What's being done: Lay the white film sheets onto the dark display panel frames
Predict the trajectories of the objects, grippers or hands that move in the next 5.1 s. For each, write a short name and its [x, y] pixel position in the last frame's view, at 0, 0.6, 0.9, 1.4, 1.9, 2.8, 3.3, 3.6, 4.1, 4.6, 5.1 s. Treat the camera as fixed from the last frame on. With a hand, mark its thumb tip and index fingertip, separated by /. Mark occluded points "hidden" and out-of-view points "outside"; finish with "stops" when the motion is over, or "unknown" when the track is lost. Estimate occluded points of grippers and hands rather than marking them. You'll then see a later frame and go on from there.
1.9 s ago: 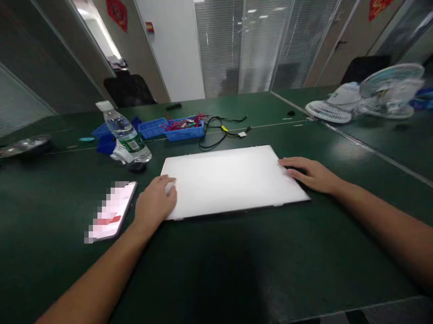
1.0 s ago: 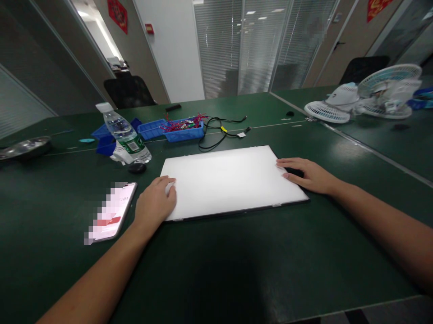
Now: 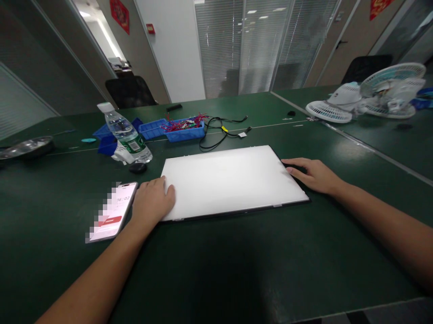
dark display panel frame: [237, 212] [234, 206] [236, 207] [238, 208] [234, 205] [257, 222] [298, 181] [318, 161] [342, 137] [303, 168] [252, 201]
frosted white film sheet: [227, 181] [231, 175] [233, 175] [231, 175] [227, 177] [263, 187] hidden hidden hidden [399, 150] [399, 150]
left hand: [170, 185]/[165, 182] [171, 184]/[162, 176] [174, 185]/[165, 176] [213, 218]/[217, 206] [207, 209]/[213, 211] [230, 284]/[239, 280] [225, 236]/[231, 234] [218, 226]/[230, 226] [213, 217]/[223, 217] [185, 188]/[193, 186] [169, 178]/[175, 176]
right hand: [287, 170]/[279, 163] [303, 158]/[292, 146] [299, 158]/[297, 145] [292, 162]/[294, 152] [293, 159]/[292, 157] [311, 218]/[296, 207] unknown

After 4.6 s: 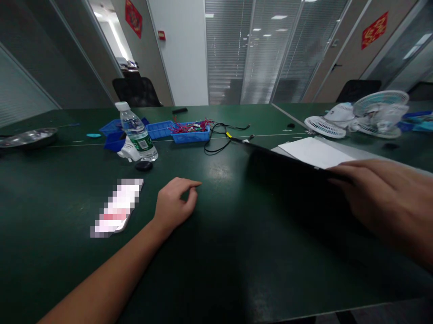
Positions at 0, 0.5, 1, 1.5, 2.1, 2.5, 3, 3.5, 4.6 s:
dark display panel frame: [304, 176] [258, 202] [243, 195] [233, 219] stops
translucent grey film sheet: hidden [297, 161] [297, 161] [286, 155] [238, 181] [235, 187] [234, 188] [232, 186] [231, 187]
left hand: [194, 187]/[201, 186] [178, 176]/[183, 175] [200, 199]/[200, 180] [192, 193]/[189, 177] [172, 172]/[177, 172] [186, 187]/[185, 177] [187, 187]/[185, 177] [187, 186]/[182, 177] [184, 185]/[182, 179]
right hand: [342, 192]/[330, 174] [269, 250]/[252, 241] [275, 171]/[279, 158] [288, 173]/[281, 163] [264, 206]/[251, 205] [261, 217]/[251, 215] [255, 224]/[248, 215] [258, 220]/[247, 210] [299, 164]/[305, 165]

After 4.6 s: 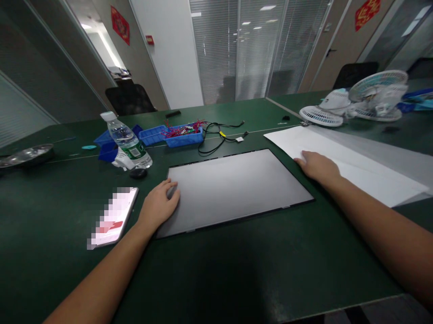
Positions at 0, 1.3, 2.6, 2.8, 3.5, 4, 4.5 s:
glossy white film sheet: [342, 164] [238, 187] [227, 186] stops
translucent white film sheet: hidden [352, 167] [352, 167] [361, 165] [358, 167] [267, 162] [262, 182]
right hand: [294, 157]/[301, 158] [278, 165]/[273, 162] [302, 157]/[308, 146] [308, 157]/[329, 154] [315, 151]/[316, 153] [270, 179]/[267, 179] [274, 170]/[269, 165]

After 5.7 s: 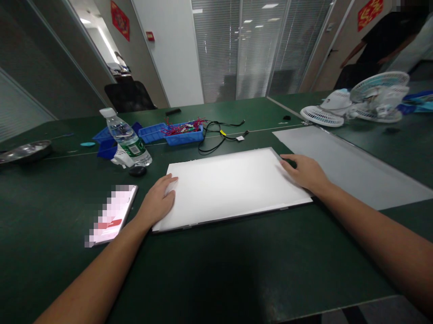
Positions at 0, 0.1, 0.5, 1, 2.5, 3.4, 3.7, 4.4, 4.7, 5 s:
frosted white film sheet: [348, 166] [348, 166] [348, 166] [348, 166] [327, 158] [244, 181] [236, 184] [233, 184] [229, 184] [229, 184]
left hand: [173, 191]/[177, 179] [171, 191]/[177, 179] [175, 188]/[178, 179] [174, 190]/[178, 180] [175, 189]/[178, 180] [179, 185]/[178, 180] [184, 189]/[177, 179] [181, 187]/[174, 180] [180, 189]/[173, 179] [177, 188]/[172, 178]
right hand: [281, 161]/[280, 157] [283, 161]/[282, 159] [282, 162]/[280, 162] [281, 163]/[278, 163] [295, 160]/[300, 155] [270, 204]/[256, 194] [283, 163]/[286, 154] [281, 167]/[288, 159] [280, 165]/[284, 159] [282, 163]/[283, 161]

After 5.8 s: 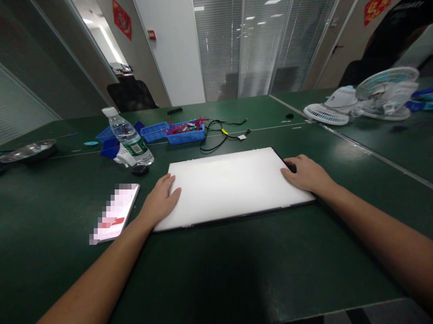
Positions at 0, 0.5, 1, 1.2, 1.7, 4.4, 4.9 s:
dark display panel frame: [237, 217] [237, 217] [237, 216] [242, 210] [238, 212] [338, 193] [305, 213]
frosted white film sheet: [229, 184] [229, 184] [231, 181] [235, 177] [230, 180] hidden [360, 153]
left hand: [178, 188]/[174, 178] [176, 186]/[171, 177] [179, 188]/[173, 178] [178, 187]/[172, 177] [181, 188]/[177, 177] [323, 189]/[332, 183] [253, 230]/[277, 226]
right hand: [281, 168]/[283, 162] [284, 166]/[286, 168] [292, 161]/[284, 159] [299, 151]/[288, 148] [287, 161]/[287, 151] unknown

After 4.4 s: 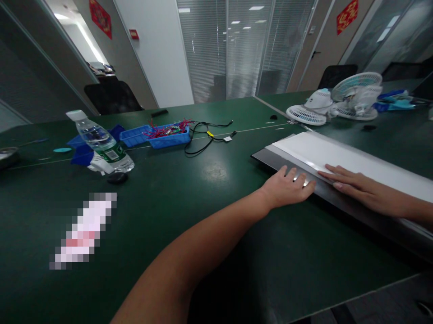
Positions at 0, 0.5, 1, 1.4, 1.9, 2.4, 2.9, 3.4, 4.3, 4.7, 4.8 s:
dark display panel frame: [318, 192] [286, 214] [206, 186] [208, 164] [212, 185] [209, 195] [215, 219] stops
translucent grey film sheet: hidden hidden hidden hidden [301, 157] [302, 157] [302, 158] [304, 158] [228, 179] [222, 184] [224, 185]
black cable with yellow tag: [206, 135] [206, 135] [206, 135] [206, 135] [206, 135] [206, 135] [209, 140] [219, 130] stops
left hand: [304, 189]/[312, 182] [236, 236]/[260, 230] [179, 229]/[206, 212] [191, 191]/[209, 181] [196, 221]/[215, 208] [196, 239]/[204, 226] [201, 160]/[200, 159] [236, 150]/[234, 146] [156, 182]/[163, 177] [166, 203]/[169, 186] [163, 204]/[170, 188]

